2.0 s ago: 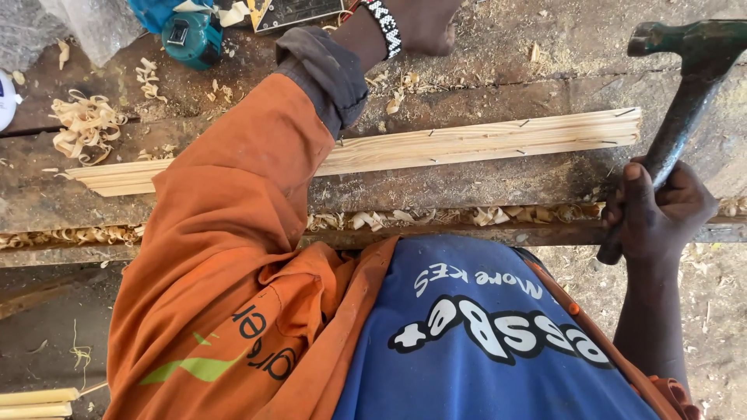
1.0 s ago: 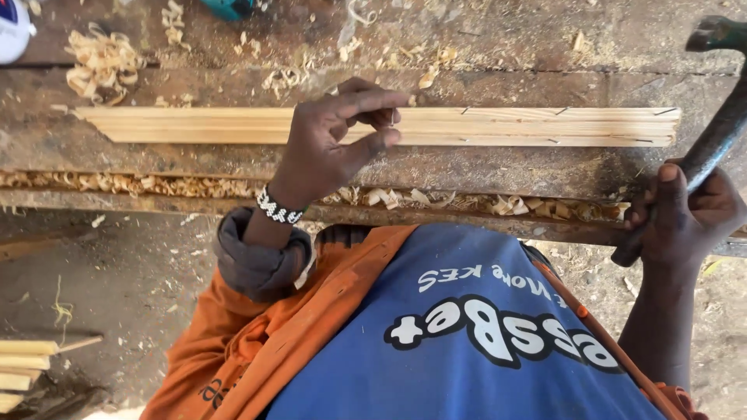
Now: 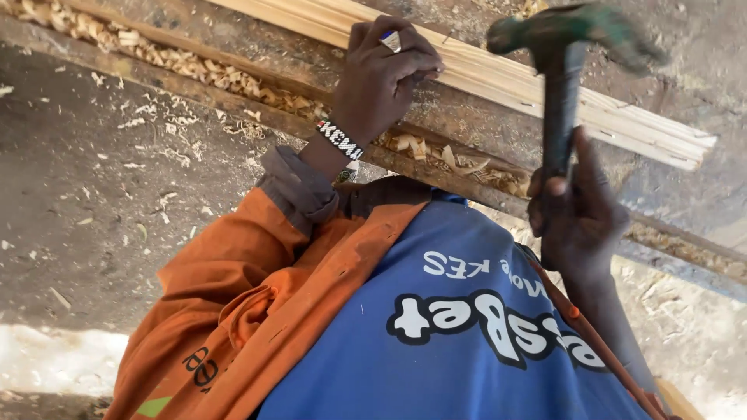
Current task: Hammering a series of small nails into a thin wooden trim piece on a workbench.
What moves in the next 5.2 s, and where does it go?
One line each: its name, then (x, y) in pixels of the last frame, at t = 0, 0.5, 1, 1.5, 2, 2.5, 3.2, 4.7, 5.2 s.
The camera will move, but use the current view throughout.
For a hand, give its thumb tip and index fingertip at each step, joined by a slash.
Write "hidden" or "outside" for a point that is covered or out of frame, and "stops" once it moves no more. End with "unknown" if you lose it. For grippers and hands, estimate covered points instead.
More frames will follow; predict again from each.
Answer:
green claw hammer: (560, 105) (517, 122) (538, 115) (573, 110) outside outside (736, 139) (513, 50) (512, 48)
small nail: (434, 73) (431, 76) (464, 82) stops
left hand: (412, 66)/(437, 60) (415, 70)/(432, 65) (399, 36)/(404, 14) (408, 35)/(409, 12) (462, 72)/(461, 45) outside outside (406, 22)/(419, 22) (410, 23)/(419, 24)
right hand: (556, 183)/(585, 136) (517, 186)/(537, 150) (542, 186)/(562, 148) (557, 176)/(585, 136) (709, 182)/(685, 203) (687, 184)/(674, 199) (673, 172)/(665, 190) (532, 116)/(549, 59) (536, 113)/(544, 62)

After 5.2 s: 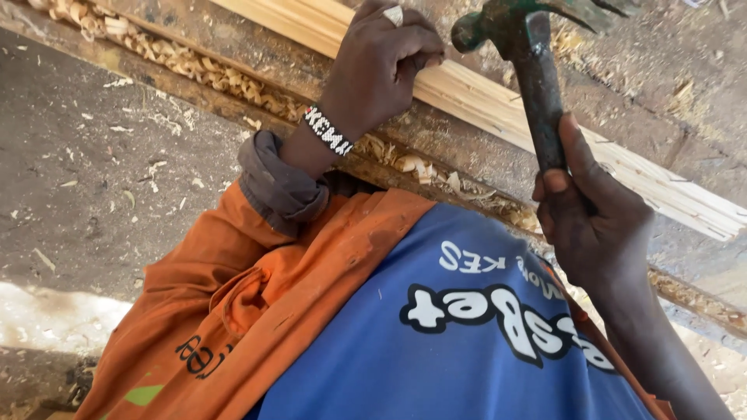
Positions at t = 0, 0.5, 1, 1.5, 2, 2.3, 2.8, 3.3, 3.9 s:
green claw hammer: (540, 103) (610, 92) (648, 122) outside outside (661, 257) (744, 181) (505, 144) (522, 153)
small nail: (441, 58) (456, 74) stops
left hand: (432, 51)/(442, 54) (396, 13)/outside (401, 27)/outside outside/(597, 7) (618, 5)/(618, 0) outside (387, 84)/(417, 85) (394, 89)/(414, 85) (389, 91)/(411, 90)
right hand: (556, 177)/(572, 124) (600, 186)/(636, 126) (619, 198)/(629, 163) (740, 233)/(726, 243) (734, 230)/(720, 233) (718, 231)/(705, 225) (687, 213)/(720, 160) (521, 219)/(543, 169) (530, 225)/(545, 188)

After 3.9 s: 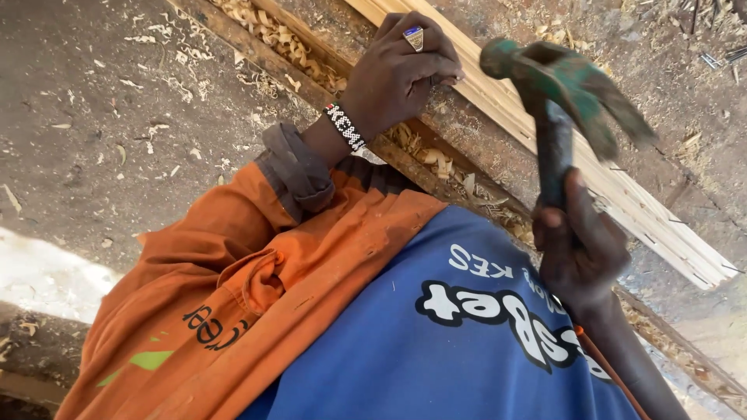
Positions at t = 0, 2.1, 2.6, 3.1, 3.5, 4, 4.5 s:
green claw hammer: (554, 142) outside outside outside (595, 297) (716, 174) (521, 54)
small nail: (456, 79) hidden hidden hidden (506, 101) hidden hidden
right hand: (547, 214)/(571, 178) (728, 277)/(701, 278) (728, 271)/(710, 267) (697, 269)/(697, 269) (652, 271)/(641, 275) (672, 211)/(669, 183) (524, 131)/(547, 69)

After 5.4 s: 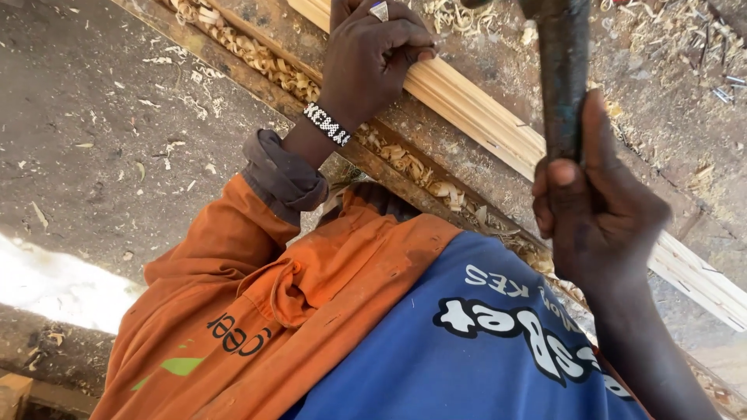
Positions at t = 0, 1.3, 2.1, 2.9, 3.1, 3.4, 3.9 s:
green claw hammer: (564, 82) (527, 99) outside outside (621, 332) (620, 327) (715, 207)
small nail: (432, 51) (450, 68) stops
small nail: hidden hidden hidden hidden hidden (493, 92) (449, 116)
left hand: (419, 43)/(430, 44) (428, 42)/(430, 48) outside/(715, 71) (740, 40)/(730, 33) outside/(734, 9) (489, 79)/(494, 73) (436, 110)/(456, 106)
right hand: (550, 169)/(580, 105) (533, 174)/(555, 125) outside/(738, 343) (736, 313)/(713, 318) (709, 306)/(693, 308) (709, 294)/(675, 300) (653, 257)/(643, 230)

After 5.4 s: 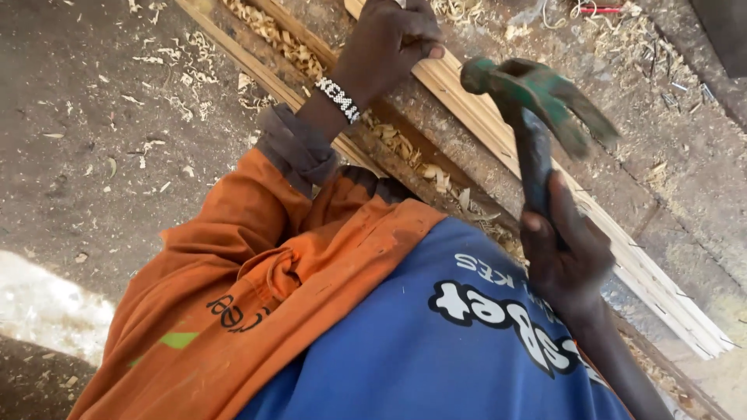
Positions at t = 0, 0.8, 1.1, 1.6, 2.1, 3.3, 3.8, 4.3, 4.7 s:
green claw hammer: (533, 152) (689, 248) outside (738, 322) (736, 321) hidden hidden (508, 322) (483, 141)
small nail: hidden hidden hidden hidden hidden (361, 86) (371, 84) outside outside
left hand: (444, 45)/(442, 39) (443, 42)/(458, 19) (629, 35)/(624, 48) (679, 72)/(696, 71) (708, 51)/(725, 42) (353, 85)/(368, 76) (369, 80)/(377, 79) outside outside
right hand: (534, 219)/(561, 180) (645, 267)/(649, 259) (689, 302)/(680, 307) (681, 313)/(667, 309) (679, 312)/(667, 309) unknown

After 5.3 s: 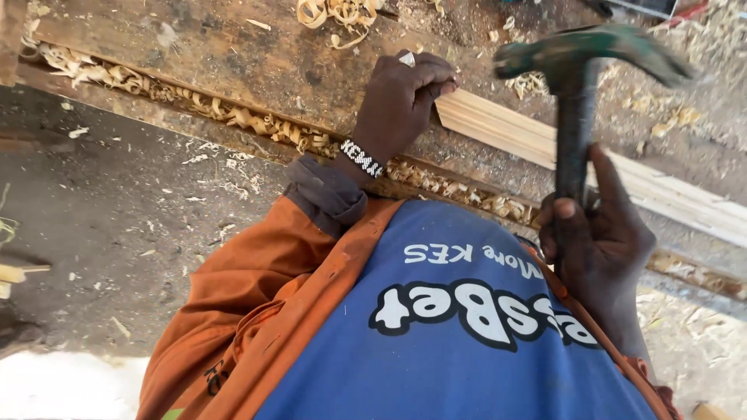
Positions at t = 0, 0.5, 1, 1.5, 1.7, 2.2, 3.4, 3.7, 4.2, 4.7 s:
green claw hammer: (573, 134) (549, 117) (562, 121) (531, 125) (568, 124) (716, 168) outside outside outside (726, 249)
small nail: (453, 82) (452, 82) (451, 85) (455, 84) (455, 84) hidden hidden hidden hidden (572, 96)
right hand: (565, 201)/(599, 147) (557, 188)/(579, 132) (563, 194)/(590, 143) (547, 189)/(562, 143) (559, 196)/(584, 147) (649, 198)/(642, 204) (714, 245)/(679, 264) (718, 246)/(680, 263) (712, 243)/(679, 266) (708, 241)/(669, 253)

